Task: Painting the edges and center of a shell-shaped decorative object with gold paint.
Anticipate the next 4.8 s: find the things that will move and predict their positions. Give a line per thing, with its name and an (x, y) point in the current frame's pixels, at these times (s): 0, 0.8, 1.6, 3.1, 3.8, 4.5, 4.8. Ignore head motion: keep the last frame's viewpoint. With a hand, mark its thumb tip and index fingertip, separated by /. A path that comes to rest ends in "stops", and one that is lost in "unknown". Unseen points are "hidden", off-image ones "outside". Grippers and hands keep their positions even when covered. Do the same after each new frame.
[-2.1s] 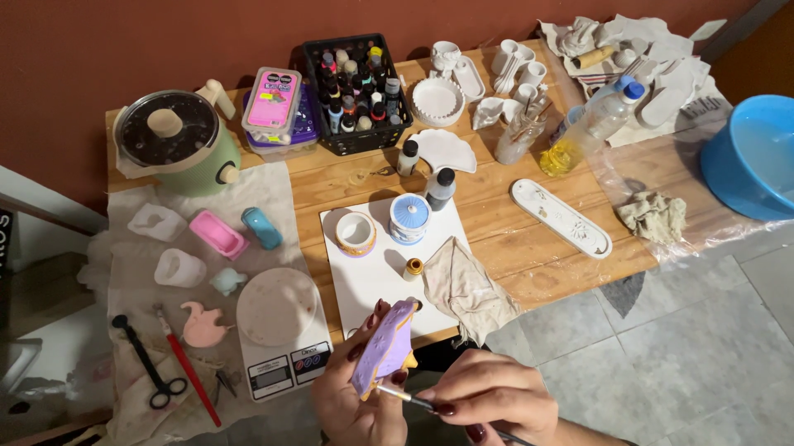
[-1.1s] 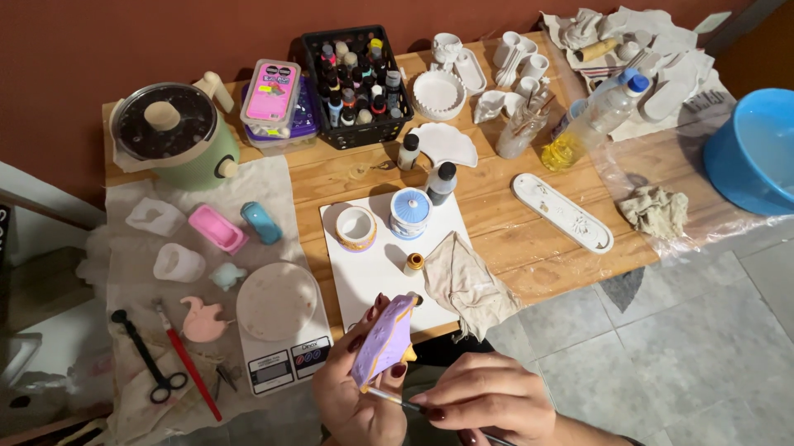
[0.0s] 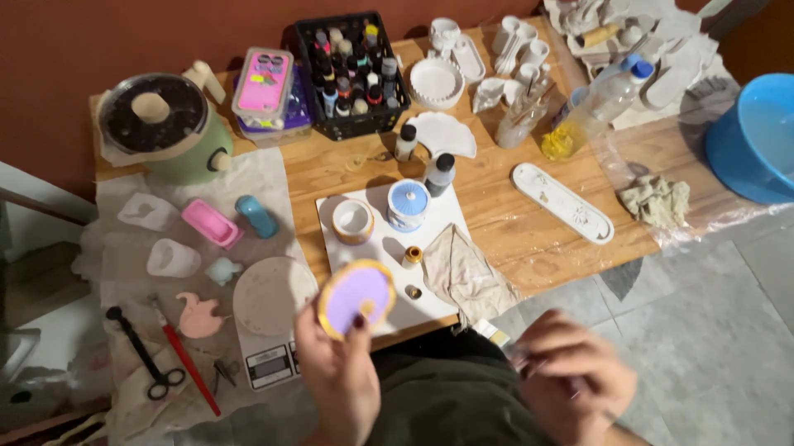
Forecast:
purple shell-shaped lid with gold rim: (356, 300) (377, 290) (367, 289) stops
thin black paintbrush: (561, 384) (566, 317) (565, 321) (510, 354) (556, 347) (532, 345) (509, 336)
small gold paint bottle: (412, 255) (412, 255) (412, 255) (442, 295) (420, 259) stops
left hand: (365, 321)/(334, 292) (376, 300)/(355, 291) (374, 319)/(329, 309) (419, 301)/(424, 282) (424, 268)/(414, 248) (387, 315)/(337, 277) (385, 315)/(343, 278)
right hand: (596, 412)/(548, 364) (577, 317)/(558, 309) (577, 319)/(557, 315) (491, 344)/(497, 333) (546, 340)/(547, 332) (523, 334)/(523, 326) (505, 336)/(500, 325)

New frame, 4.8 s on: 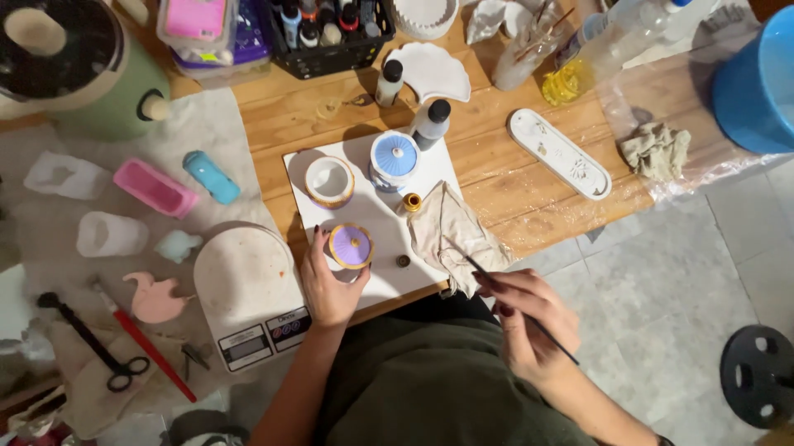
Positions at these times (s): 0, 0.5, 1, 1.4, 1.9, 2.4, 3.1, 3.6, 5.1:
purple shell-shaped lid with gold rim: (349, 245) (376, 273) (407, 326) (417, 391) (421, 409) (410, 432) (398, 428) (391, 421) (400, 428)
thin black paintbrush: (511, 301) (428, 240) (456, 266) (478, 297) (614, 352) outside outside outside outside
left hand: (365, 267)/(318, 230) (392, 290)/(329, 260) (314, 302)/(350, 245) (331, 302)/(450, 319) (357, 349)/(443, 314) (350, 367)/(442, 326) (340, 362)/(432, 325) (328, 355)/(417, 314) (339, 365)/(427, 328)
right hand: (506, 301)/(501, 289) (362, 328)/(412, 232) (394, 358)/(433, 275) (470, 430)/(491, 338) (622, 348)/(623, 342) (542, 427)/(529, 418) (541, 442)/(530, 435) (509, 430)/(504, 427) (544, 435)/(529, 423)

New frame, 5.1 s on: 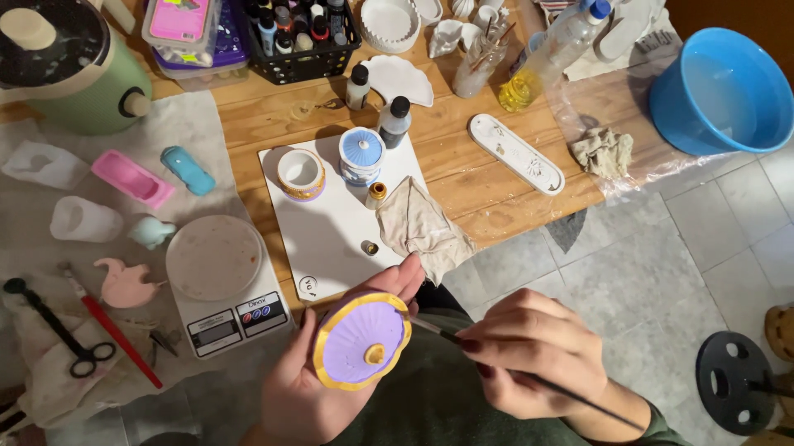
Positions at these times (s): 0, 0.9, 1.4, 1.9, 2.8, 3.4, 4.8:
thin black paintbrush: (525, 373) (502, 377) (503, 376) (504, 370) (507, 373) (512, 379) (506, 367)

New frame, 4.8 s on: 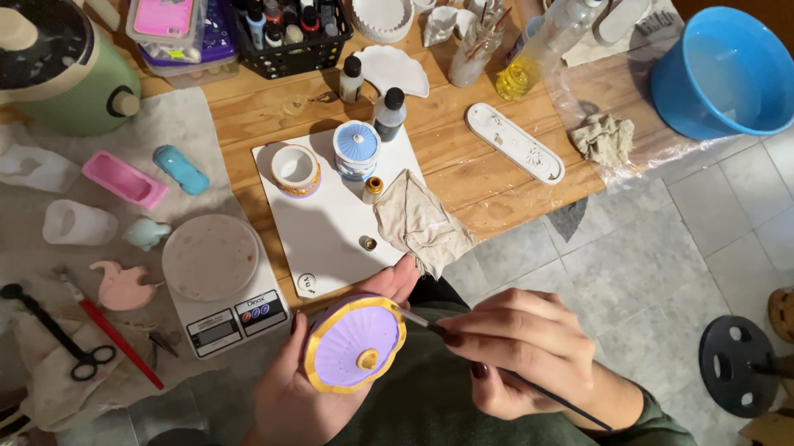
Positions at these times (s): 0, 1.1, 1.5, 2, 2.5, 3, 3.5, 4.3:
purple shell-shaped lid with gold rim: (355, 343) (353, 341) (353, 341) (345, 330) (345, 333) (340, 333) stops
thin black paintbrush: (502, 368) (513, 378) (512, 374) (501, 342) (489, 361) (486, 369) (483, 367) (492, 301)
left hand: (299, 309)/(390, 272) (297, 303)/(386, 270) (297, 305)/(385, 270) (284, 311)/(359, 255) (283, 322)/(354, 257) (280, 320)/(350, 256) (278, 319)/(350, 255) (278, 306)/(357, 254)
right hand: (484, 352)/(467, 335) (490, 364)/(469, 350) (489, 357)/(471, 341) (485, 335)/(471, 323) (473, 351)/(451, 336) (472, 358)/(449, 345) (470, 363)/(449, 347) (468, 314)/(455, 306)

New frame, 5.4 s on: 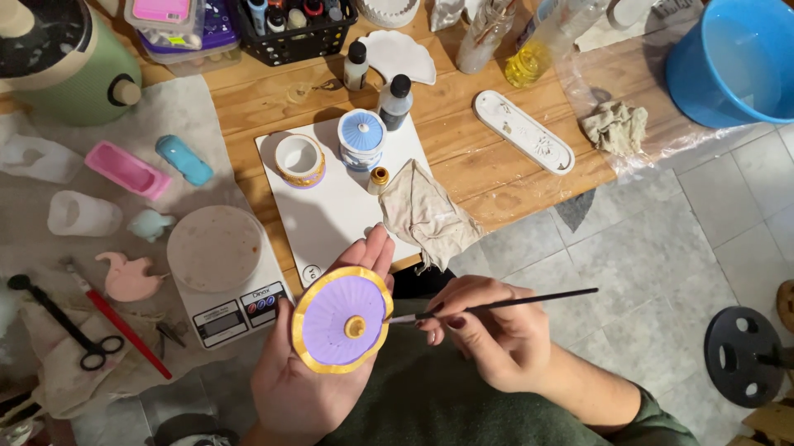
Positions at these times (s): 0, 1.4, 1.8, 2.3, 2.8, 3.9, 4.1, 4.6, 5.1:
purple shell-shaped lid with gold rim: (342, 320) (329, 297) (325, 297) (326, 308) (326, 316) stops
thin black paintbrush: (491, 306) (456, 305) (463, 309) (501, 332) (477, 362) (474, 350) (474, 353) (472, 356) (465, 376)
left hand: (279, 296)/(359, 243) (277, 274)/(336, 226) (269, 280)/(329, 222) (262, 299)/(328, 229) (261, 306)/(338, 232) (262, 307)/(342, 232) (263, 308)/(342, 235) (262, 310)/(337, 238) (260, 310)/(334, 236)
right hand: (461, 311)/(449, 304) (457, 307)/(441, 305) (455, 315)/(442, 303) (484, 330)/(473, 314) (479, 351)/(445, 344) (472, 343)/(441, 339) (473, 344)/(441, 339) (470, 353)/(440, 346) (464, 364)/(432, 357)

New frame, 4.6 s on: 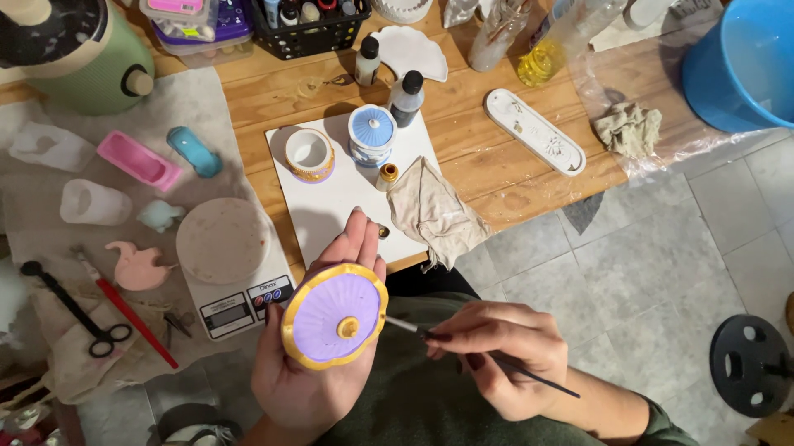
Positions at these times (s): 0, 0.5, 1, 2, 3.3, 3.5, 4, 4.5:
thin black paintbrush: (480, 356) (473, 376) (470, 378) (482, 365) (477, 360) (478, 360) (479, 357) (475, 364)
right hand: (478, 353)/(448, 345) (472, 363)/(440, 356) (469, 368)/(437, 357) (482, 361)/(449, 348) (474, 352)/(448, 339) (475, 354)/(449, 338) (476, 351)/(448, 336) (473, 354)/(442, 344)

